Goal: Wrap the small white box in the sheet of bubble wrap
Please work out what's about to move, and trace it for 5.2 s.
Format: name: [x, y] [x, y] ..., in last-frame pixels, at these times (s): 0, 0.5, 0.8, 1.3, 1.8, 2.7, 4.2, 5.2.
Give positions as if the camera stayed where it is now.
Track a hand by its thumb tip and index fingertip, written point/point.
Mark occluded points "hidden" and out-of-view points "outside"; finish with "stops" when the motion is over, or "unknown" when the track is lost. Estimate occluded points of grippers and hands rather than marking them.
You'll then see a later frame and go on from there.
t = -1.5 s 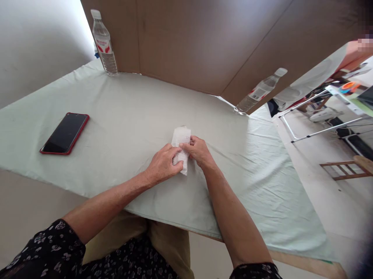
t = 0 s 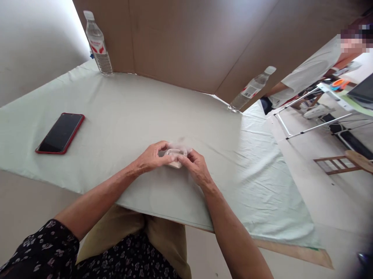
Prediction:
small white box: [176, 160] [175, 158] [175, 158] [174, 160] [174, 159] [174, 159] [171, 155] [173, 153]
left hand: [174, 157]/[175, 153] [177, 159]/[170, 139] [177, 161]/[173, 150] [176, 165]/[177, 149] [177, 164]/[177, 155] [176, 159]/[173, 138] [172, 147]/[174, 142] [169, 158]/[171, 135]
right hand: [178, 155]/[175, 153] [185, 152]/[185, 150] [185, 150]/[181, 150] [180, 152]/[175, 155] [183, 144]/[184, 139] [173, 161]/[176, 149] [174, 159]/[171, 154] [170, 161]/[176, 139]

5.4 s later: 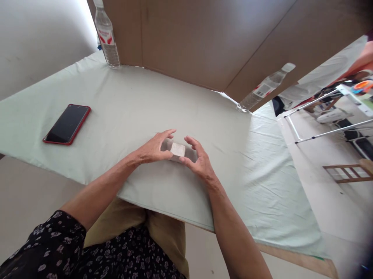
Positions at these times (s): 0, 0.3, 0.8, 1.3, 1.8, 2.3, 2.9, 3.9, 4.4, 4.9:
sheet of bubble wrap: [178, 151] [178, 151] [175, 151] [177, 149] [179, 146] [182, 143] [182, 142] [175, 153] stops
small white box: [178, 151] [178, 151] [175, 151] [173, 155] [176, 153] [176, 153] [176, 153] [178, 150] [218, 151] [222, 153]
left hand: [170, 154]/[174, 131] [172, 161]/[176, 133] [176, 157]/[177, 134] [179, 158]/[179, 128] [172, 142]/[175, 140] [176, 147]/[171, 141] [157, 130]/[158, 124] [170, 159]/[174, 139] [168, 156]/[170, 135] [171, 165]/[172, 137]
right hand: [178, 158]/[184, 137] [183, 153]/[183, 145] [181, 144]/[178, 145] [189, 122]/[185, 125] [202, 112]/[200, 112] [186, 145]/[192, 139] [207, 139]/[210, 132] [183, 157]/[182, 148] [217, 153]/[223, 144] [177, 165]/[183, 141]

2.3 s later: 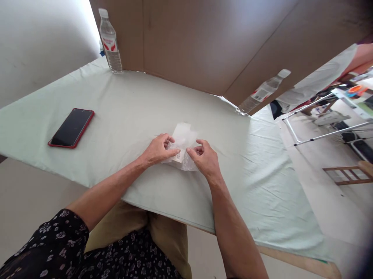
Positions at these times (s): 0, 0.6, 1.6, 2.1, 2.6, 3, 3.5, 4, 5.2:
sheet of bubble wrap: [184, 146] [185, 145] [179, 156] stops
small white box: [179, 157] [179, 157] [181, 153] [220, 154] [225, 156] [225, 156] [225, 156] [221, 154] [181, 154]
left hand: [178, 150]/[174, 144] [160, 134]/[161, 127] [173, 162]/[176, 142] [171, 159]/[172, 138] [173, 168]/[174, 140] [173, 167]/[173, 140] [171, 162]/[171, 139] [165, 160]/[171, 139] [165, 161]/[171, 140]
right hand: [189, 148]/[194, 142] [209, 142]/[212, 135] [186, 160]/[185, 151] [219, 156]/[224, 147] [179, 168]/[185, 144] [184, 174]/[189, 147] [200, 156]/[201, 147] [218, 156]/[223, 147] [181, 160]/[181, 145]

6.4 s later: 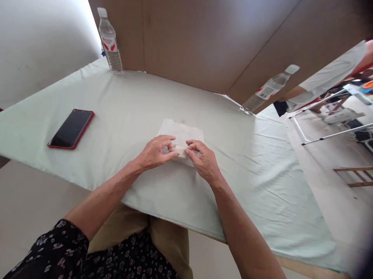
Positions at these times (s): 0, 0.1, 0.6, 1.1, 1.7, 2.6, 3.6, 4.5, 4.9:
sheet of bubble wrap: [181, 140] [181, 140] [183, 145] [182, 149] [179, 146] [183, 147] [192, 153] [187, 150] [181, 146]
left hand: [176, 153]/[171, 154] [177, 151]/[171, 154] [179, 154]/[172, 156] [178, 154]/[171, 156] [165, 152]/[168, 146] [165, 155]/[158, 153] [178, 159]/[181, 158] [180, 163]/[184, 163] [177, 162]/[184, 148]
right hand: [187, 150]/[187, 153] [186, 149]/[187, 153] [187, 155]/[186, 157] [194, 151]/[192, 152] [174, 164]/[173, 159] [171, 162]/[173, 160] [207, 167]/[211, 161] [188, 154]/[200, 142] [185, 166]/[186, 146]

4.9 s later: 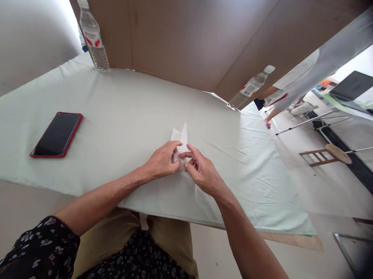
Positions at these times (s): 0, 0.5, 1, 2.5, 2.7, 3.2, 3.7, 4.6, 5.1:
sheet of bubble wrap: [180, 145] [181, 148] [181, 146] [183, 163] [183, 155] [183, 151] stops
left hand: [177, 161]/[182, 146] [179, 159]/[179, 154] [180, 159]/[186, 149] [181, 163]/[177, 158] [180, 157]/[180, 152] [184, 158]/[180, 141] [183, 160]/[178, 152] [183, 163]/[182, 154] [184, 157]/[179, 135]
right hand: [186, 163]/[184, 144] [193, 152]/[192, 139] [179, 143]/[181, 138] [182, 171]/[181, 156] [185, 159]/[183, 153] [198, 150]/[197, 147] [189, 151]/[183, 149] [189, 147]/[187, 140] [186, 154]/[184, 149]

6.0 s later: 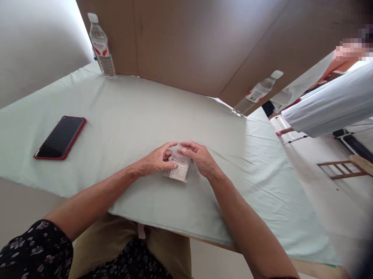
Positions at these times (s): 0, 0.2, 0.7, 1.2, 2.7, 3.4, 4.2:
sheet of bubble wrap: [180, 165] [179, 163] [174, 165] [175, 162] [176, 158] [180, 151] [180, 152]
small white box: [179, 170] [178, 168] [174, 165] [176, 162] [176, 158] [178, 159] [177, 164]
left hand: [179, 165]/[178, 143] [179, 161]/[176, 143] [175, 154]/[176, 148] [168, 155]/[172, 140] [172, 166]/[177, 142] [178, 167]/[177, 138] [176, 151]/[176, 147]
right hand: [182, 148]/[180, 144] [182, 147]/[183, 143] [181, 165]/[177, 166] [179, 174]/[184, 143] [182, 155]/[177, 155] [190, 127]/[186, 130] [178, 161]/[186, 162]

